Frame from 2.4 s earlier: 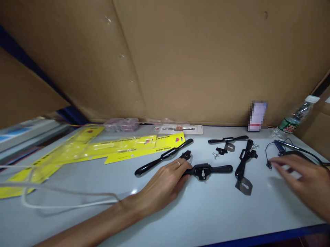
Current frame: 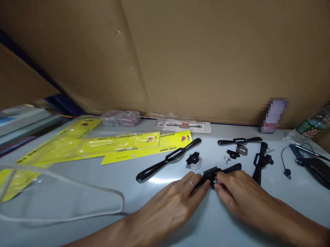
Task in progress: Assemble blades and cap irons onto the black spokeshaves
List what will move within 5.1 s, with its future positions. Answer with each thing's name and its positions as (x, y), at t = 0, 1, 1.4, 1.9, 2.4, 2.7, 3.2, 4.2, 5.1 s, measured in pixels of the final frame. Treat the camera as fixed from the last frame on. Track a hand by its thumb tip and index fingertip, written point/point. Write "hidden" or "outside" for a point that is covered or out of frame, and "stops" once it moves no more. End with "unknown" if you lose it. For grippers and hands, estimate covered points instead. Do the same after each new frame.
black cap iron: (213, 178) (209, 177) (211, 179) (212, 179) (213, 179) (213, 178) (211, 181) (210, 180) (215, 187)
silver wing screw: (215, 181) hidden hidden hidden hidden hidden hidden hidden (226, 182)
left hand: (185, 194)/(209, 184) (190, 193)/(208, 189) (193, 193)/(207, 191) (188, 197)/(208, 191) (181, 201)/(210, 191) (182, 201)/(210, 192) (184, 203)/(210, 192) (180, 205)/(208, 194) (178, 201)/(211, 189)
right hand: (218, 185)/(220, 193) (220, 188)/(225, 195) (225, 185)/(225, 190) (228, 188)/(219, 188) (216, 181)/(221, 185) (213, 181)/(224, 196) (222, 191)/(215, 193) (214, 189)/(212, 193) (231, 190)/(224, 190)

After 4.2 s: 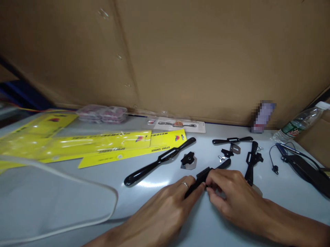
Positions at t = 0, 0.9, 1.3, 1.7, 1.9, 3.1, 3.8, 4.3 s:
black cap iron: (206, 180) (211, 186) (211, 191) (214, 197) stops
left hand: (175, 207)/(203, 194) (173, 203)/(207, 188) (172, 200)/(205, 189) (176, 190)/(202, 183) (171, 190)/(201, 182) (173, 188)/(201, 181) (170, 191)/(202, 183) (173, 189)/(203, 182)
right hand: (211, 188)/(208, 192) (227, 188)/(220, 188) (230, 192)/(219, 193) (220, 199)/(222, 213) (218, 200)/(223, 214) (223, 174)/(218, 171) (232, 154)/(228, 158) (221, 159)/(220, 161)

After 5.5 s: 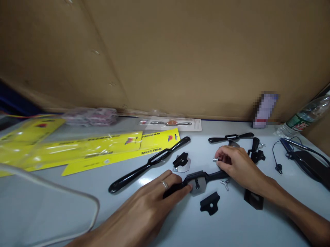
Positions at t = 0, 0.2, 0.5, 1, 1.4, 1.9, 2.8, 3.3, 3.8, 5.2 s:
slotted steel blade: (197, 185) (197, 185) (197, 185) (198, 186) (197, 186) (197, 185) (197, 186) (196, 186) (211, 169) (204, 190)
silver wing screw: (217, 160) (217, 158) (217, 159) (217, 161) (214, 168) (211, 167) stops
left hand: (159, 198)/(198, 186) (160, 196)/(197, 185) (162, 197)/(198, 188) (159, 198)/(198, 187) (161, 198)/(196, 188) (160, 199)/(197, 187) (163, 199)/(196, 189) (174, 188)/(186, 182) (174, 189)/(185, 187) (172, 189)/(183, 187)
right hand: (220, 162)/(216, 162) (222, 159)/(216, 161) (220, 159)/(213, 162) (221, 160)/(212, 165) (218, 160)/(213, 166) (218, 200)/(213, 199) (207, 192)/(203, 193) (205, 201)/(202, 205) (213, 170)/(218, 170) (213, 190)/(208, 194)

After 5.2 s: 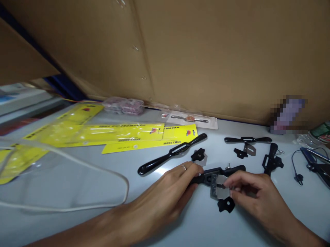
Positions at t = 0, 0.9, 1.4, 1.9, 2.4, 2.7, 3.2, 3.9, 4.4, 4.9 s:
black cap iron: (226, 204) (226, 204) (226, 204) (226, 204) (226, 204) (226, 204) (226, 204) (226, 204) (230, 209) (233, 213)
slotted steel blade: (220, 187) (214, 180) (213, 179) (212, 178) (212, 179) (213, 179) stops
left hand: (192, 181)/(202, 180) (190, 184)/(209, 187) (176, 194)/(213, 184) (179, 190)/(215, 183) (178, 193)/(212, 187) (176, 194)/(213, 187) (174, 199)/(215, 184) (176, 191)/(211, 184) (181, 188)/(218, 180) (185, 183)/(216, 177)
right hand: (229, 189)/(223, 191) (224, 187)/(215, 186) (220, 183)/(216, 187) (218, 183)/(212, 186) (220, 184)/(214, 186) (223, 183)/(218, 184) (237, 171)/(231, 174) (251, 167)/(247, 174) (235, 203)/(233, 205) (238, 214)/(235, 213)

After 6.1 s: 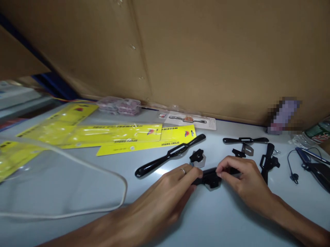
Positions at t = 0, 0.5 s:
left hand: (189, 184)/(204, 185) (178, 192)/(214, 183)
right hand: (220, 171)/(218, 177) (220, 184)/(214, 188)

